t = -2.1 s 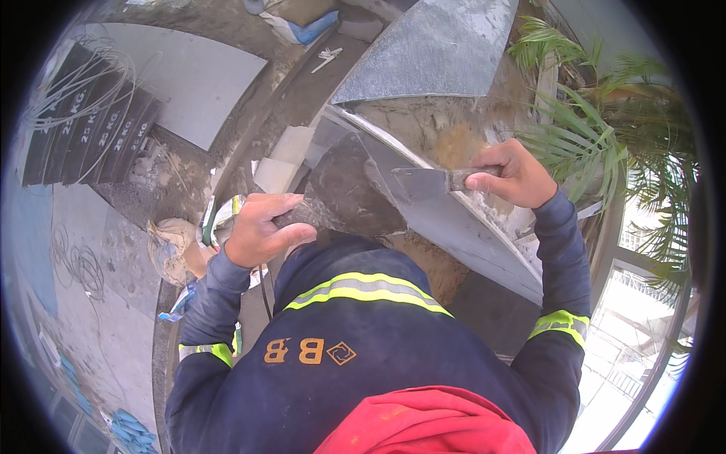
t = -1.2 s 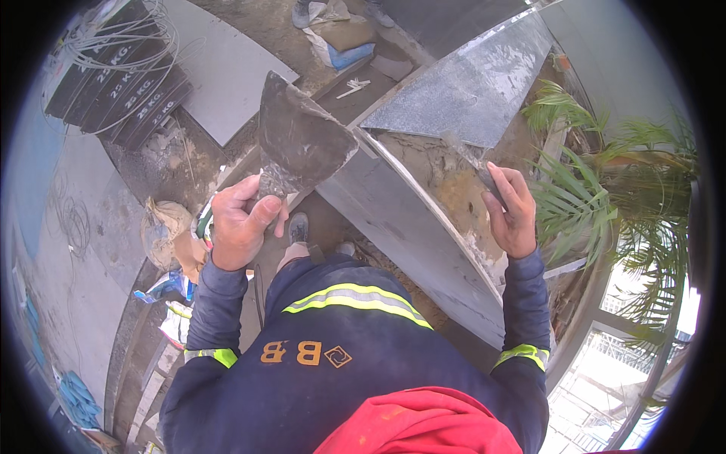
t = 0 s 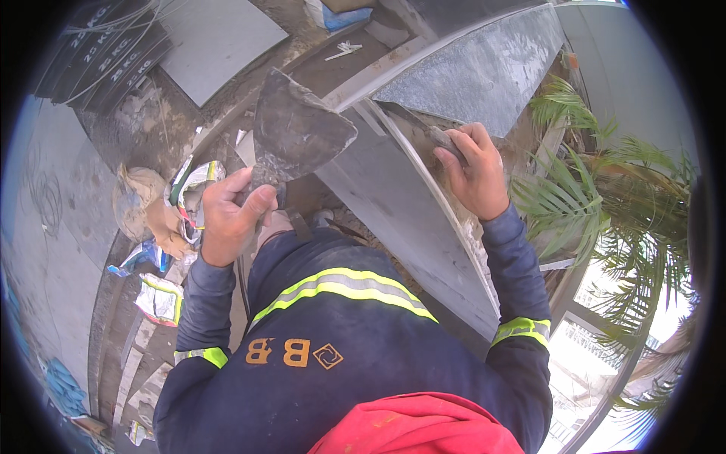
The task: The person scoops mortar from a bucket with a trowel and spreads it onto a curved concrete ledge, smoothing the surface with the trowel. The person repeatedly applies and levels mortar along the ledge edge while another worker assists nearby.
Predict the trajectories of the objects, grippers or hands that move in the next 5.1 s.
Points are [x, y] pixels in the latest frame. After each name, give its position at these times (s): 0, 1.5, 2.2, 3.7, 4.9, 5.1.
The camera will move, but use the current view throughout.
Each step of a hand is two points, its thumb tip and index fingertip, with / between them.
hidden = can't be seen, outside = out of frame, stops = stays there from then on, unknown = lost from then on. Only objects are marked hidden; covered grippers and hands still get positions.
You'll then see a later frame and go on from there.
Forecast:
wide mortar trowel: [292, 138] [303, 143] [312, 128] [409, 197] [439, 328] [423, 304]
narrow putty knife: [431, 132] [414, 151] [420, 152] [437, 206] [475, 326] [449, 348]
left hand: [269, 189]/[272, 184] [283, 191]/[283, 188] [289, 170]/[290, 170] [373, 226]/[376, 230] [431, 346]/[418, 341] [415, 330]/[401, 318]
right hand: [441, 154]/[447, 136] [426, 184]/[435, 165] [427, 187]/[439, 170] [453, 212]/[421, 198] [468, 343]/[444, 349] [464, 353]/[441, 357]

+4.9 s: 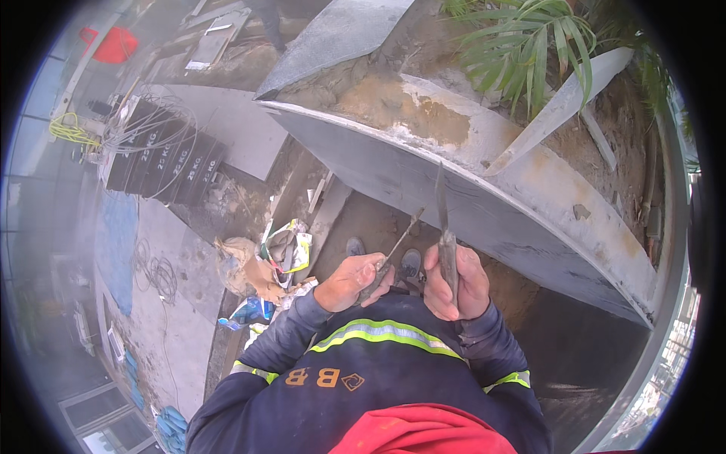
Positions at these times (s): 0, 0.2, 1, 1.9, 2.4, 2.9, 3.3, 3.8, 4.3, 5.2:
wide mortar trowel: [395, 247] [373, 226] [362, 214] [332, 209] [303, 208] [278, 178] [286, 167] [289, 166] [287, 159] [282, 153]
narrow putty knife: [445, 227] [408, 270] [403, 221] [454, 225] [382, 177] [288, 117] [279, 110] [274, 108] [271, 105] [269, 99]
left hand: [365, 263]/[390, 280] [358, 254]/[366, 256] [360, 258]/[342, 234] [339, 248]/[321, 242] [309, 244]/[296, 239] [276, 205]/[269, 203] [278, 192]/[273, 190] [278, 190]/[275, 189] [277, 182]/[274, 181] [274, 177]/[270, 177]
right hand: [444, 258]/[408, 275] [443, 276]/[411, 290] [422, 243]/[410, 253] [467, 249]/[452, 245] [397, 217]/[391, 180] [292, 136]/[298, 119] [278, 133]/[284, 114] [272, 123]/[281, 112] [270, 108]/[283, 105] [271, 96]/[281, 99]

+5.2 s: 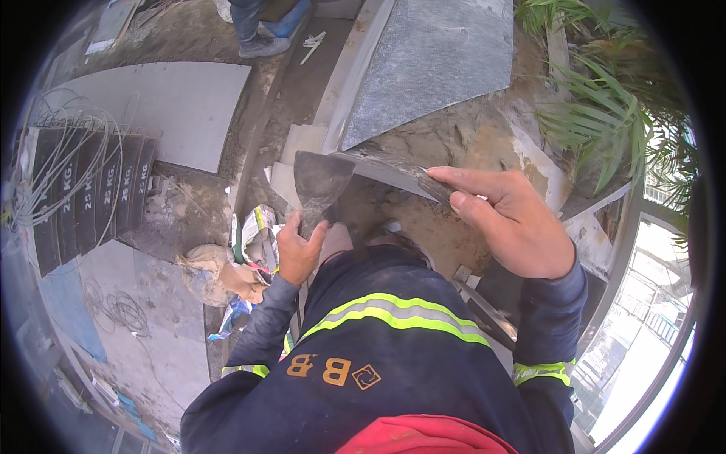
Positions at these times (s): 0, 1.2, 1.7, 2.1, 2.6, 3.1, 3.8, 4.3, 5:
wide mortar trowel: [320, 185] [343, 241] [306, 258] [287, 229] [281, 226] [278, 229] [269, 216] [269, 214] [259, 218]
narrow putty knife: [415, 176] [465, 251] [423, 178] [405, 171] [414, 174] [410, 162] [430, 164] [412, 155] [469, 150]
left hand: [323, 225]/[309, 221] [366, 297]/[352, 249] [332, 301]/[315, 261] [303, 272]/[290, 237] [295, 271]/[285, 234] [291, 270]/[283, 235] [284, 257]/[279, 224] [280, 253]/[274, 221] [281, 258]/[269, 223]
right hand: [460, 202]/[436, 179] [482, 285]/[477, 249] [450, 202]/[430, 167] [436, 198]/[417, 164] [454, 197]/[434, 163] [450, 183]/[429, 153] [477, 179]/[452, 148] [456, 169]/[425, 142] [507, 187]/[490, 146]

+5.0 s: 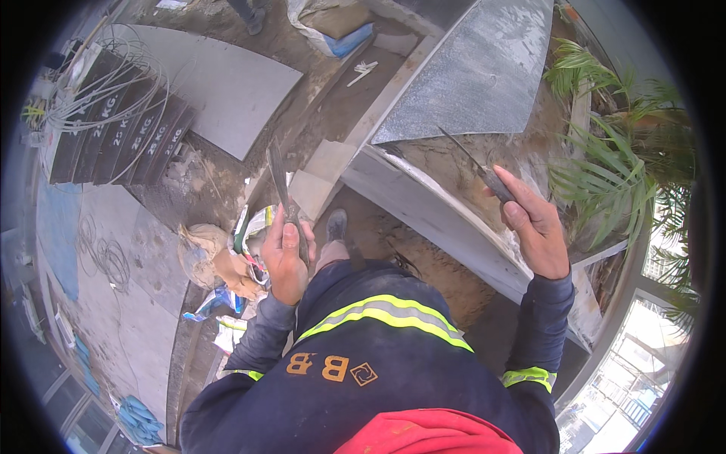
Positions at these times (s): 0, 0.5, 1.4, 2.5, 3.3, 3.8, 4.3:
wide mortar trowel: [281, 187] [462, 243] [534, 303] [437, 316] [362, 288] [381, 287] [394, 310]
narrow putty knife: [476, 167] [495, 237] [558, 320] [447, 337] [384, 319] [391, 324] [407, 335]
left hand: [290, 225]/[287, 197] [442, 282]/[454, 249] [513, 341]/[515, 313] [404, 362]/[415, 329] [339, 337]/[350, 301] [355, 330]/[366, 298] [354, 342]/[363, 308]
right hand: [505, 203]/[495, 168] [505, 274]/[475, 281] [544, 350]/[536, 335] [430, 359]/[468, 343] [375, 342]/[409, 324] [384, 345]/[417, 327] [383, 351]/[414, 336]

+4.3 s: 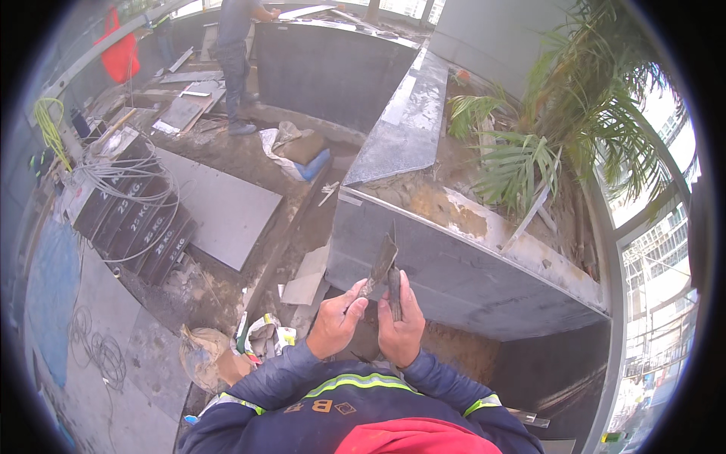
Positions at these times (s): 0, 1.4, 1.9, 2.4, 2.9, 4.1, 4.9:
wide mortar trowel: [381, 266] [383, 271] [299, 224] [253, 252] [254, 256] [368, 252] [273, 229]
narrow putty knife: [395, 272] [397, 283] [368, 249] [368, 30] [390, 34] [389, 253] [360, 274]
left hand: [360, 298]/[361, 279] [356, 302]/[367, 282] [290, 259]/[303, 244] [251, 280]/[267, 269] [251, 288]/[259, 273] [356, 291]/[357, 269] [276, 255]/[284, 242]
right hand: [384, 300]/[399, 268] [413, 295]/[386, 312] [389, 280]/[377, 286] [395, 54]/[392, 44] [398, 73]/[392, 61] [396, 286]/[396, 251] [369, 295]/[365, 260]

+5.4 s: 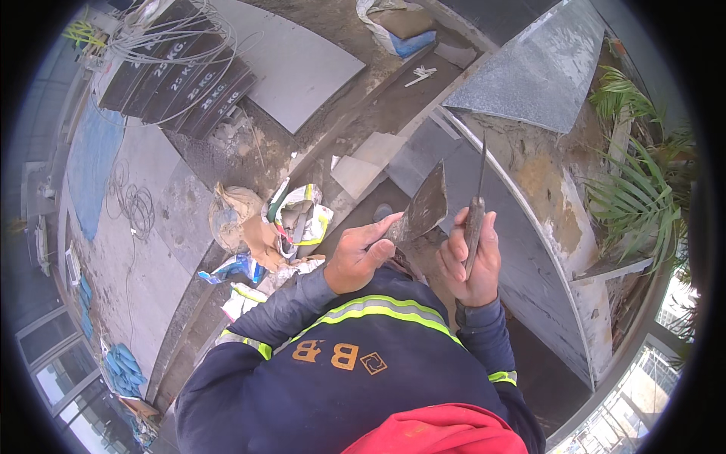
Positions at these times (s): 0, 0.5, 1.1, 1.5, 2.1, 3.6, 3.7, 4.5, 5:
wide mortar trowel: [420, 213] [419, 165] [287, 114] [208, 37] [210, 53] outside outside outside outside
narrow putty knife: [478, 199] [438, 125] [346, 115] [241, 8] [547, 48] [544, 76] [526, 43] outside outside
left hand: [394, 246]/[398, 215] [383, 211]/[374, 175] [278, 147]/[282, 133] [196, 52]/[208, 48] [195, 60]/[209, 63] outside outside outside outside
right hand: [486, 212]/[454, 216] [447, 166]/[414, 193] [358, 117]/[335, 144] [234, 20]/[234, 27] [531, 59]/[549, 56] [543, 76]/[562, 73] [527, 41]/[544, 36] outside outside

